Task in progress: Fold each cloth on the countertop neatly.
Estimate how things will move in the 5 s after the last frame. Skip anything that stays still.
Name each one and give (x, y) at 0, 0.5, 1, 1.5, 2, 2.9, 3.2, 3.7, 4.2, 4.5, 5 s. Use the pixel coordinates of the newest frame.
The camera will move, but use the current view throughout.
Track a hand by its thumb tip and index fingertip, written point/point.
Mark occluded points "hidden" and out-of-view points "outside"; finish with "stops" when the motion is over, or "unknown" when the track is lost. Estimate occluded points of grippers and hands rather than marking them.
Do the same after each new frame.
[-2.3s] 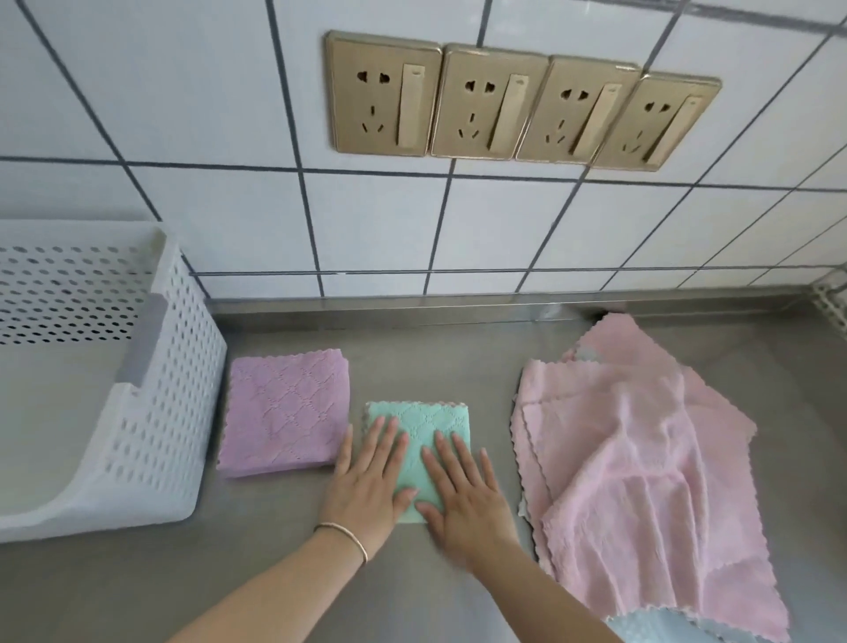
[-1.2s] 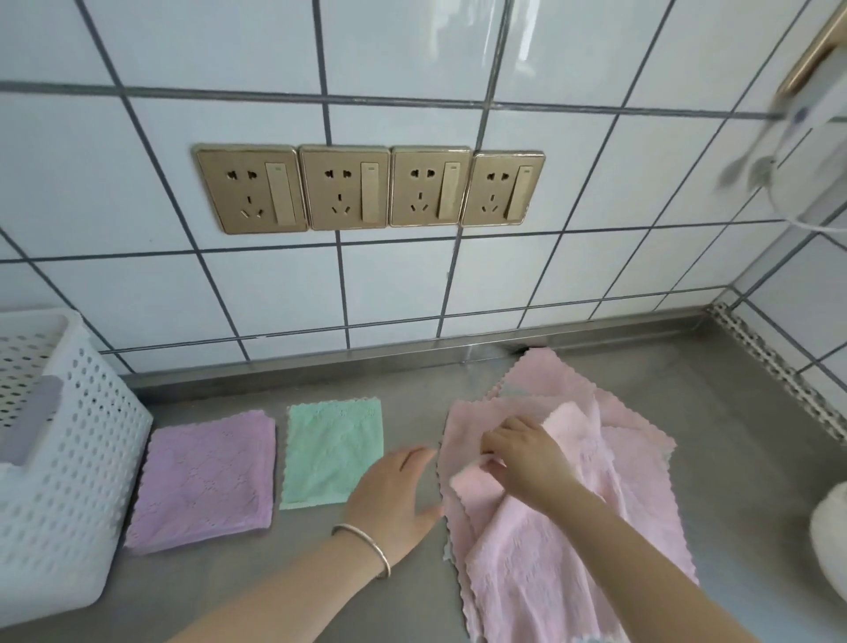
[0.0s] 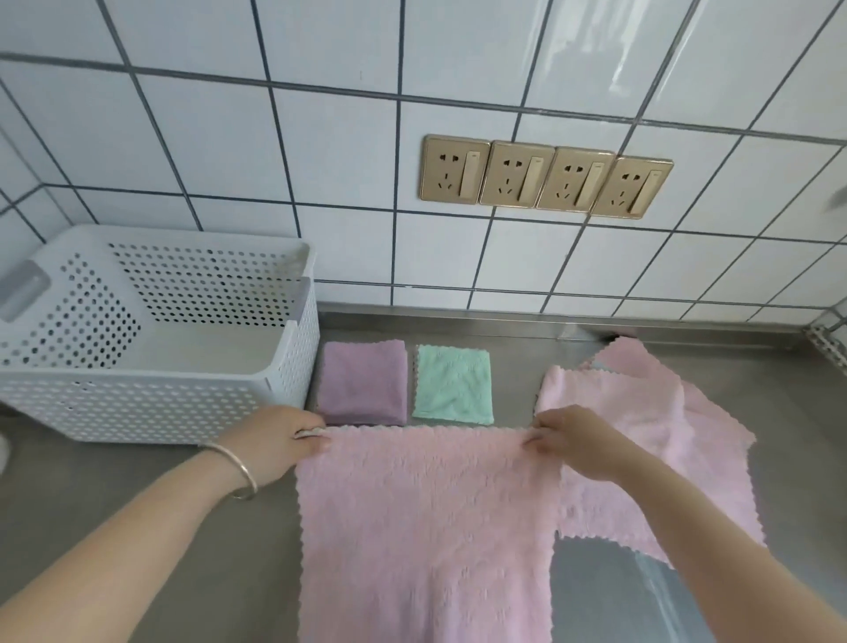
pink and green cloth: (426, 544) (410, 546) (415, 549) (417, 567) (414, 529) (406, 529) (406, 522) (375, 514) (361, 523) (359, 525) (377, 491)
left hand: (330, 437)/(300, 453) (372, 572)/(381, 535) outside/(392, 624) (333, 606)/(311, 610) (336, 488)/(329, 484) (424, 575)/(430, 531) (448, 530)/(451, 492) (358, 474)/(353, 496) (316, 509)/(318, 498) (319, 512)/(306, 509) (347, 483)/(333, 491)
right hand: (529, 442)/(535, 453) (436, 590)/(427, 556) outside/(430, 629) (516, 601)/(536, 617) (501, 501)/(505, 511) (502, 574)/(522, 577) (500, 563)/(501, 556) (381, 593)/(381, 510) (355, 594)/(370, 531) (350, 580)/(372, 537) (414, 504)/(418, 502)

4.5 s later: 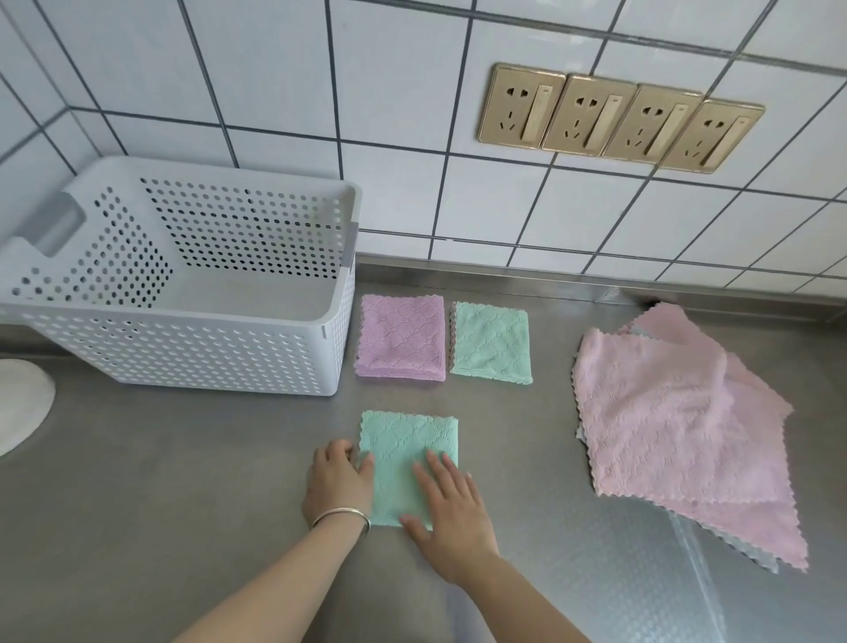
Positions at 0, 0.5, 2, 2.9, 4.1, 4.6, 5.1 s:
pink and green cloth: (408, 468) (426, 439) (493, 334) stops
pink and green cloth: (671, 418) (671, 418) (682, 406) (714, 410) (479, 473) (454, 525) (448, 494)
left hand: (367, 454)/(353, 451) (398, 428)/(382, 435) (567, 460)/(566, 450) (638, 423)/(628, 434) (367, 515)/(390, 525) (351, 507)/(362, 514) (357, 440)/(352, 438)
right hand: (402, 518)/(418, 480) (463, 451)/(467, 450) (614, 451)/(612, 458) (669, 375)/(649, 381) (585, 539)/(593, 550) (556, 536)/(552, 536) (539, 475)/(540, 479)

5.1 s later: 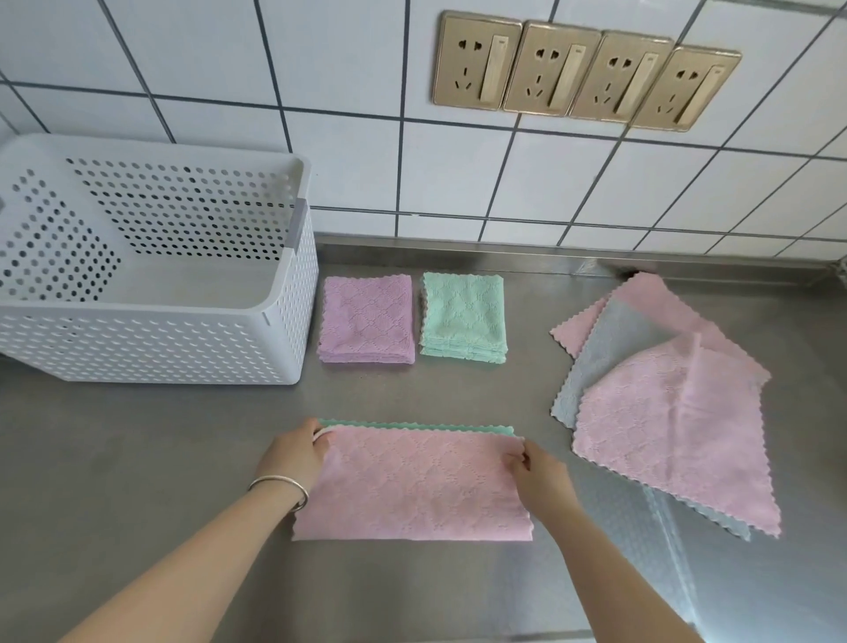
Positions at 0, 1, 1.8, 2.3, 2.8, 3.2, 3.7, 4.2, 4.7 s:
pink and green cloth: (414, 483) (406, 478) (375, 470) (361, 475) (356, 474) (356, 475) (357, 475) (359, 478) (369, 348)
left hand: (322, 431)/(318, 429) (432, 522)/(435, 469) (362, 435)/(360, 456) (319, 459)/(314, 457) (313, 457)/(303, 461) (310, 464)/(303, 462) (311, 453)/(305, 460) (323, 467)/(304, 471) (335, 351)/(315, 318)
right hand: (511, 457)/(513, 460) (514, 508)/(526, 499) (363, 520)/(371, 471) (348, 577)/(357, 467) (366, 491)/(383, 427) (361, 491)/(380, 421) (369, 494)/(382, 444) (393, 476)/(411, 473) (406, 358)/(412, 366)

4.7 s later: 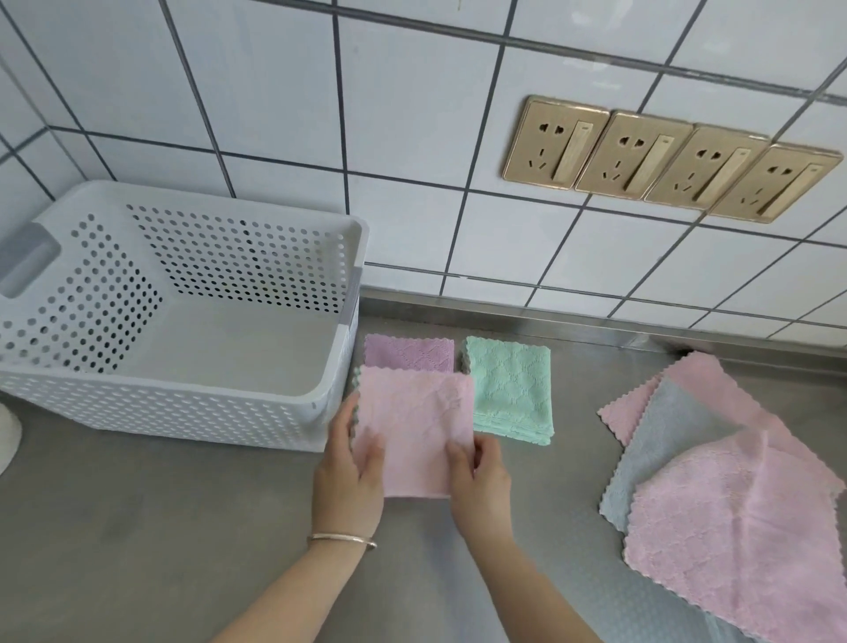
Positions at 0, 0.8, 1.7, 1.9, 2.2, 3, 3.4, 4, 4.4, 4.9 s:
pink and green cloth: (414, 431) (404, 381) stops
pink and green cloth: (741, 530) (741, 530) (723, 525) (728, 527) (735, 495) (535, 387) (464, 550) (452, 575) (449, 557) (448, 550)
left hand: (378, 431)/(359, 392) (394, 394)/(373, 376) (636, 619)/(663, 562) (672, 572)/(686, 557) (733, 463)/(731, 465) (445, 361)/(439, 359) outside (348, 563)/(338, 576) (364, 501)/(354, 512) (365, 484)/(346, 495)
right hand: (451, 441)/(457, 452) (431, 394)/(431, 365) (665, 568)/(656, 568) (704, 552)/(705, 553) (801, 573)/(806, 554) (774, 434)/(741, 456) outside (570, 588)/(563, 602) (557, 529)/(549, 549) (556, 518)/(546, 523)

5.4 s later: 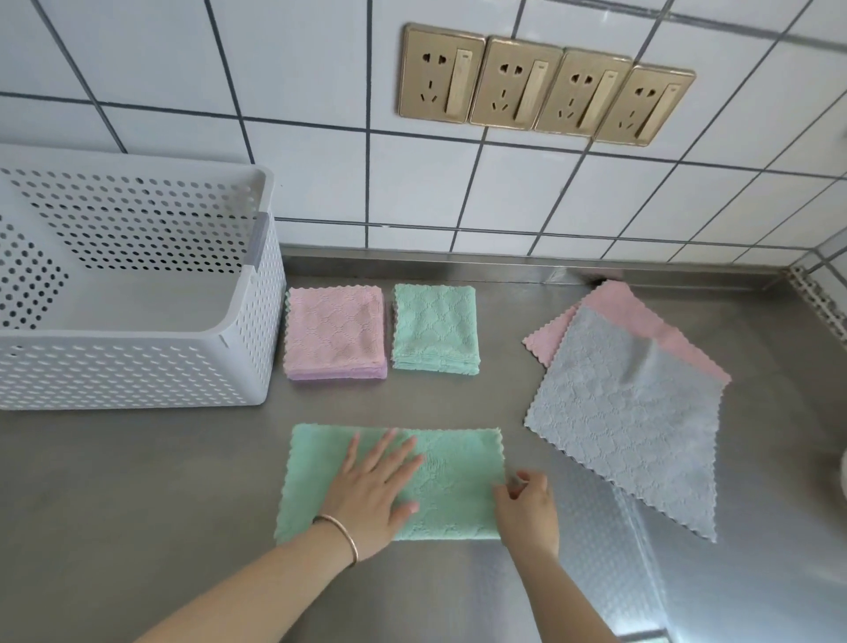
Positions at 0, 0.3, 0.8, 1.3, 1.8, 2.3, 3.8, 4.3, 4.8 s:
pink and green cloth: (393, 483) (398, 486) (368, 476) (343, 480) (347, 485) (348, 488) (440, 322) stops
grey and purple cloth: (631, 411) (631, 411) (631, 411) (631, 411) (631, 411) (631, 411) (644, 399) (655, 447) (669, 454)
left hand: (410, 505)/(408, 463) (438, 524)/(445, 462) (379, 430)/(379, 453) (314, 458)/(306, 463) (317, 460)/(299, 469) (314, 489)/(292, 486) (454, 369)/(459, 348) (558, 494)/(587, 455) (597, 372)/(616, 362)
right hand: (501, 485)/(519, 473) (501, 519)/(499, 520) (376, 542)/(385, 476) (359, 543)/(377, 451) (335, 531)/(382, 457) (394, 484)/(396, 499) (553, 459)/(554, 443) (610, 458)/(600, 456) (722, 496)/(704, 485)

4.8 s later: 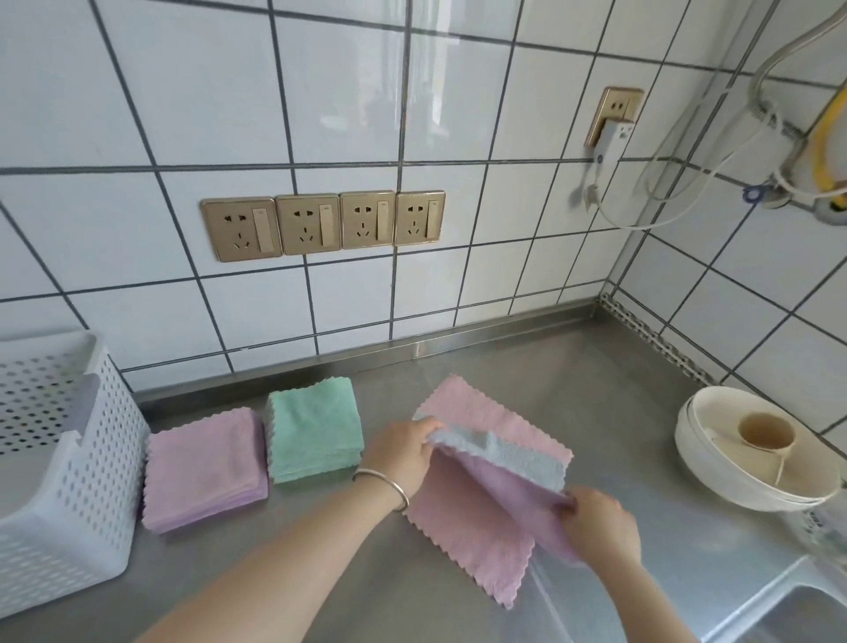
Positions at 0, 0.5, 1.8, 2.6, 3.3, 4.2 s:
grey and purple cloth: (507, 484) (313, 443) outside (262, 625) (262, 630) outside
left hand: (427, 431)/(445, 417) (210, 362)/(226, 361) outside (160, 612)/(163, 610) outside/(296, 601) (313, 552)/(317, 579)
right hand: (568, 505)/(557, 500) (457, 355)/(442, 351) (388, 595)/(406, 596) (373, 539)/(381, 545) (379, 616)/(411, 596) (304, 629)/(303, 609)

